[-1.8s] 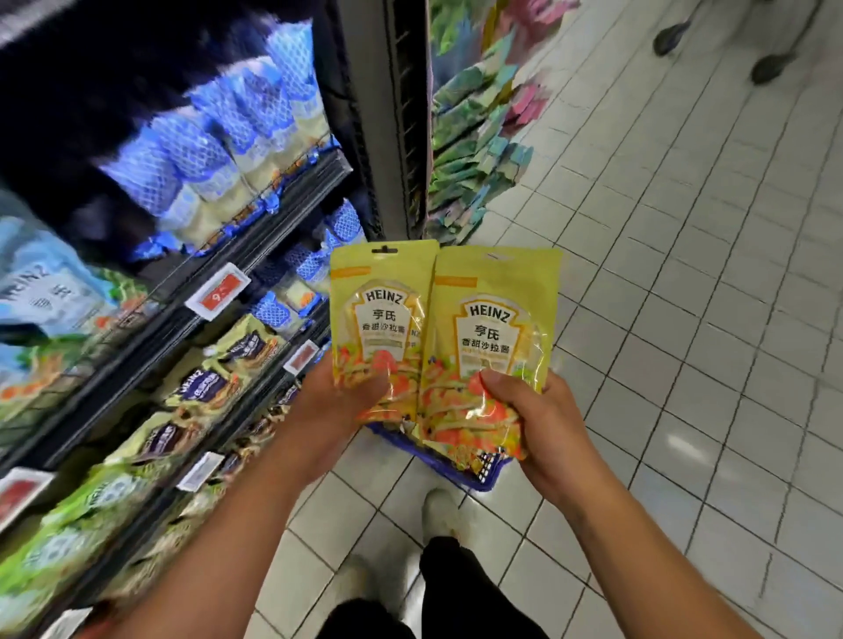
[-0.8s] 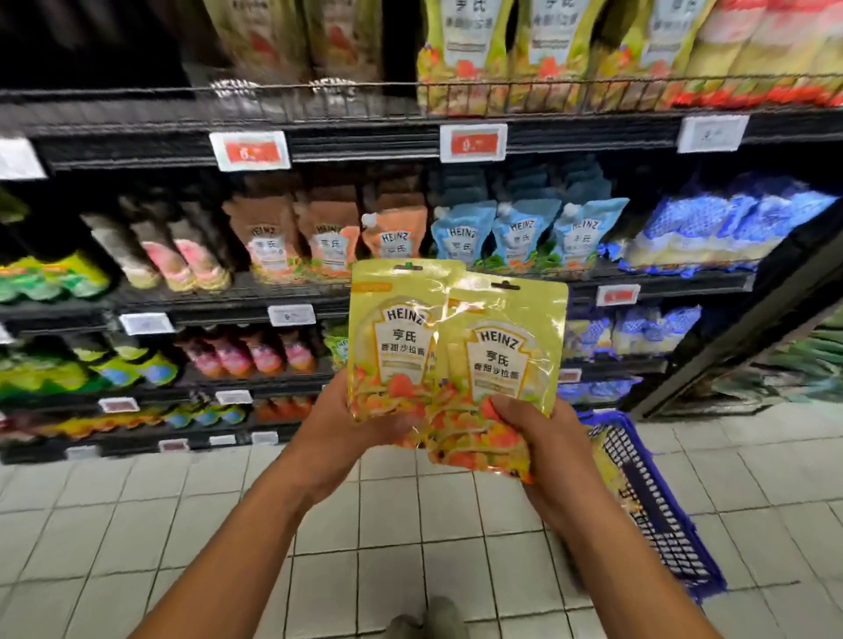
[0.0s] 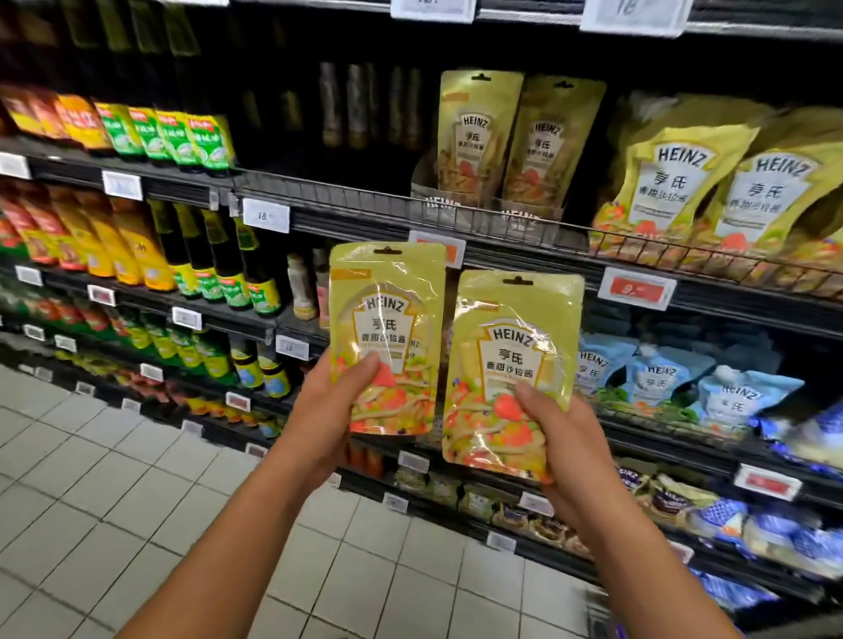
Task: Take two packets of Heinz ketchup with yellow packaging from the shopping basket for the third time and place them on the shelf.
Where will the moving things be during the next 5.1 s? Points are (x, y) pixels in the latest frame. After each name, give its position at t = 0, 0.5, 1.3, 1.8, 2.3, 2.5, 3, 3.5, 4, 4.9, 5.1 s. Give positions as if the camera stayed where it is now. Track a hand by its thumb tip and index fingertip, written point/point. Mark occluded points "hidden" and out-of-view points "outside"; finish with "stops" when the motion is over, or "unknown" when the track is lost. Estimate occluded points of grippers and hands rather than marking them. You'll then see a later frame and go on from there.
yellow Heinz pouch: (386, 337) (357, 213) (459, 111) (470, 124) (472, 141) (470, 145) (455, 135) (445, 114) (445, 114) hidden hidden
yellow Heinz pouch: (511, 372) (473, 257) (560, 126) (545, 132) (545, 157) (543, 156) (535, 147) (522, 139) (522, 139) hidden hidden
left hand: (376, 354)/(380, 340) (346, 224)/(364, 231) (459, 127)/(455, 125) (470, 158)/(467, 137) (461, 166)/(459, 121) (463, 167)/(459, 130) (449, 124)/(434, 76) (462, 147)/(458, 122) (511, 217)/(514, 199) outside outside
right hand: (514, 388)/(500, 375) (469, 269)/(469, 265) (549, 132)/(553, 139) (527, 138)/(566, 145) (544, 147)/(557, 126) (542, 144)/(560, 125) (550, 126)/(583, 84) (532, 160)/(559, 130) (571, 248)/(582, 238) outside outside

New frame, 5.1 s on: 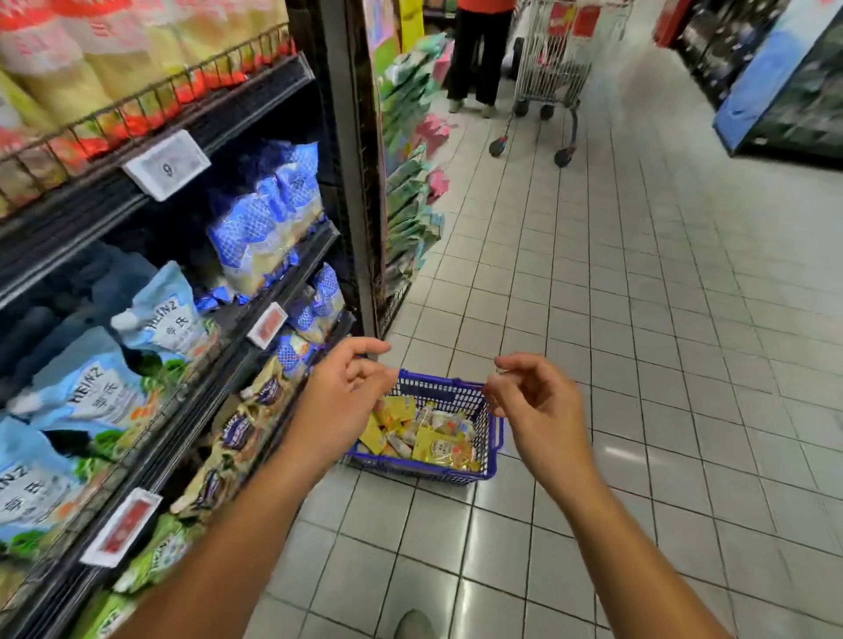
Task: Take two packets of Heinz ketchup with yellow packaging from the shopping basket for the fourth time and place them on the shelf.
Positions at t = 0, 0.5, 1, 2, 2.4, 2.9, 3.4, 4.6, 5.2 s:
yellow Heinz pouch: (399, 410) (399, 410) (399, 410) (400, 406) (394, 408) (396, 406) (397, 402) (439, 324) (359, 336)
yellow Heinz pouch: (443, 449) (443, 449) (443, 449) (435, 447) (434, 453) (432, 457) (438, 447) (495, 318) (428, 294)
left hand: (389, 371)/(390, 351) (402, 342)/(404, 328) (402, 336)/(406, 329) (407, 422)/(403, 399) (401, 423)/(400, 398) (418, 416)/(402, 395) (411, 415)/(402, 401) (436, 332)/(440, 330) (402, 342)/(359, 343)
right hand: (494, 375)/(494, 367) (499, 356)/(499, 352) (486, 353)/(487, 354) (447, 450)/(454, 437) (443, 458)/(450, 440) (440, 460)/(444, 447) (449, 451)/(454, 444) (496, 328)/(492, 330) (442, 315)/(429, 308)

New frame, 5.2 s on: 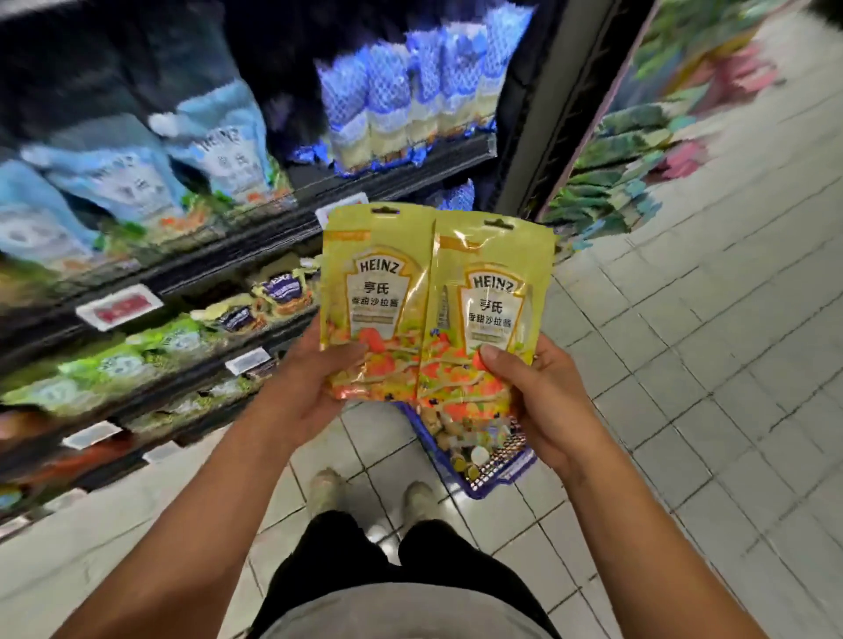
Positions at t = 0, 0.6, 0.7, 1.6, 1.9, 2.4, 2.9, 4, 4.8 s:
yellow Heinz pouch: (375, 300) outside outside hidden hidden hidden outside outside outside
yellow Heinz pouch: (486, 314) outside outside hidden hidden hidden outside outside hidden
left hand: (385, 353)/(375, 306) outside outside unknown
right hand: (478, 353)/(479, 329) outside outside unknown

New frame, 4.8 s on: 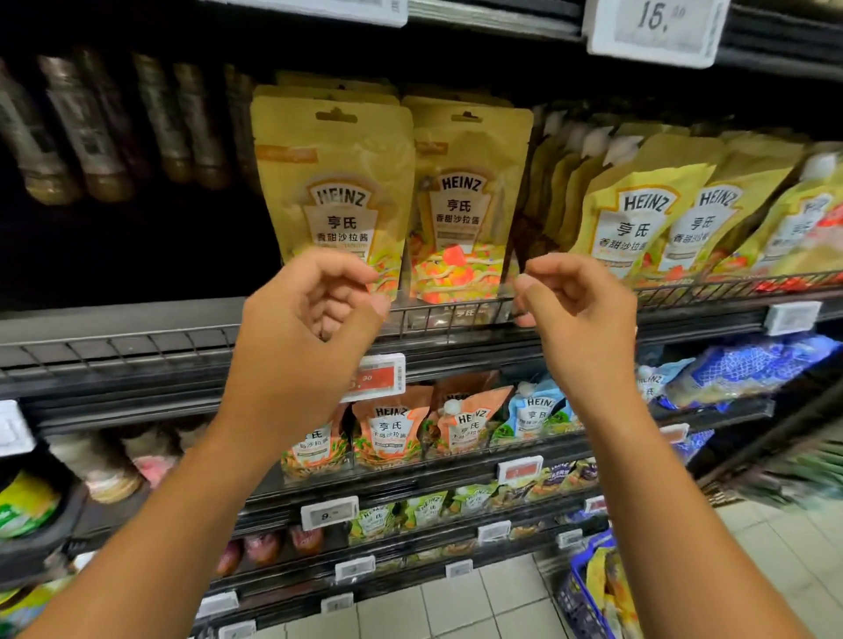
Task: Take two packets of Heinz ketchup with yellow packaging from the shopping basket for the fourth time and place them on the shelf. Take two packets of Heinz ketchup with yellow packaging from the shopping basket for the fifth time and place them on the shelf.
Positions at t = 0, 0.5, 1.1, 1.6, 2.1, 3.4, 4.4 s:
yellow Heinz pouch: hidden hidden (610, 580) (610, 580) (610, 580) (586, 570) (639, 582)
yellow Heinz pouch: hidden hidden (634, 584) (634, 584) (634, 584) (630, 573) (696, 616)
left hand: (384, 297)/(381, 281) (621, 398)/(630, 393) outside (830, 546)/(842, 541) (727, 530)/(732, 527) (602, 588)/(574, 583) (644, 592)/(636, 581)
right hand: (523, 278)/(529, 268) (682, 403)/(691, 401) outside outside (835, 594)/(828, 587) (629, 588)/(641, 593) outside/(680, 630)

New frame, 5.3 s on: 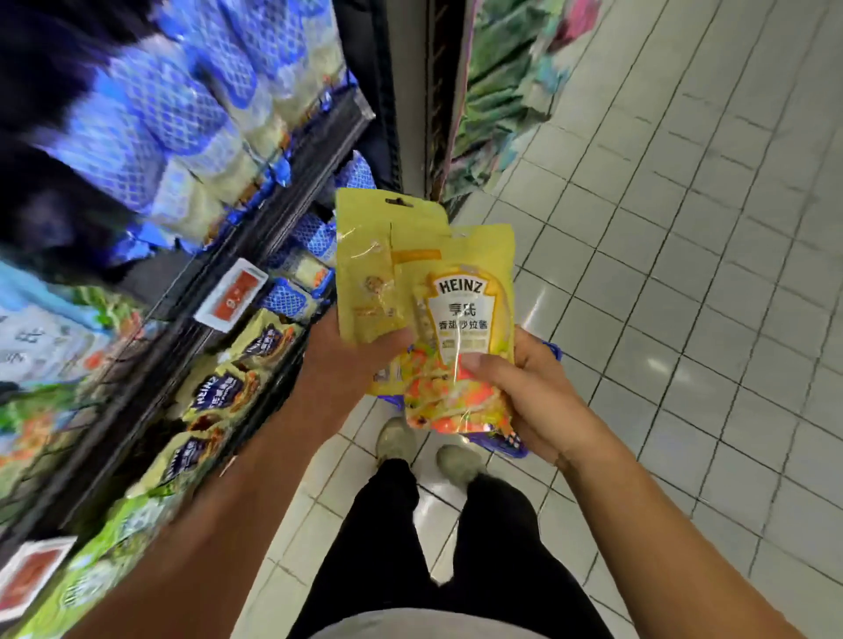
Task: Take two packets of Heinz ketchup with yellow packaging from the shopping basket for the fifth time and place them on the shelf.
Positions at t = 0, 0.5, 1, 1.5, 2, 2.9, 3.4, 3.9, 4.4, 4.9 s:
yellow Heinz pouch: (375, 279) outside hidden hidden hidden hidden hidden hidden hidden hidden
yellow Heinz pouch: (458, 327) (238, 504) hidden hidden hidden hidden hidden hidden hidden hidden
left hand: (415, 338)/(397, 305) (224, 488)/(117, 461) unknown
right hand: (459, 360)/(451, 328) (315, 480)/(272, 422) unknown

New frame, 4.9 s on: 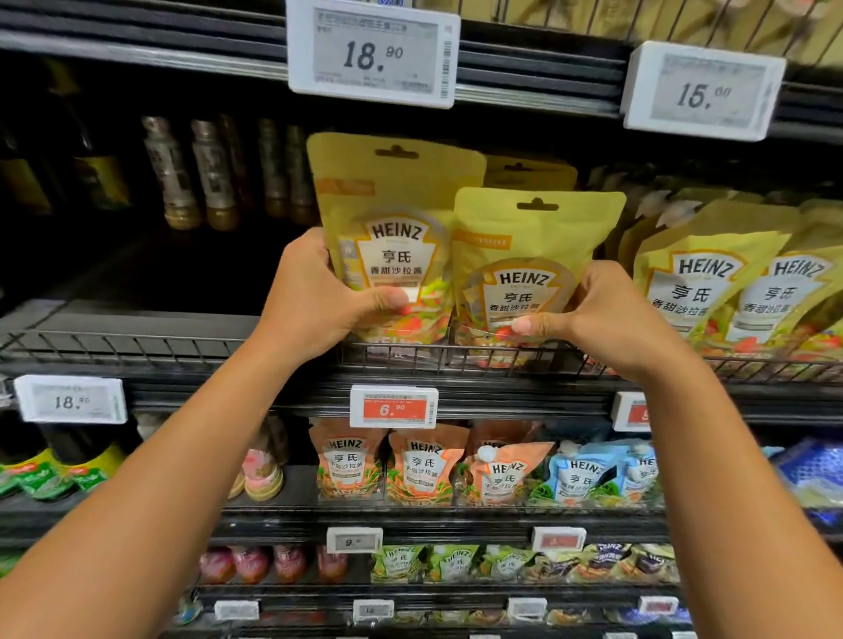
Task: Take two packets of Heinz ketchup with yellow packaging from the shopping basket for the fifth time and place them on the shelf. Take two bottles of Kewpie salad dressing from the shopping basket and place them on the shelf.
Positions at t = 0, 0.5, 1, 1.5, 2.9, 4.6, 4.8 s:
yellow Heinz pouch: (395, 240) (389, 261) (399, 263) (399, 263) hidden hidden hidden
left hand: (418, 292)/(376, 240) (408, 278)/(385, 262) (405, 294)/(383, 268) (404, 287)/(352, 235) outside outside outside
right hand: (508, 327)/(509, 287) (516, 292)/(534, 270) (516, 270)/(540, 252) (518, 283)/(573, 257) outside outside outside

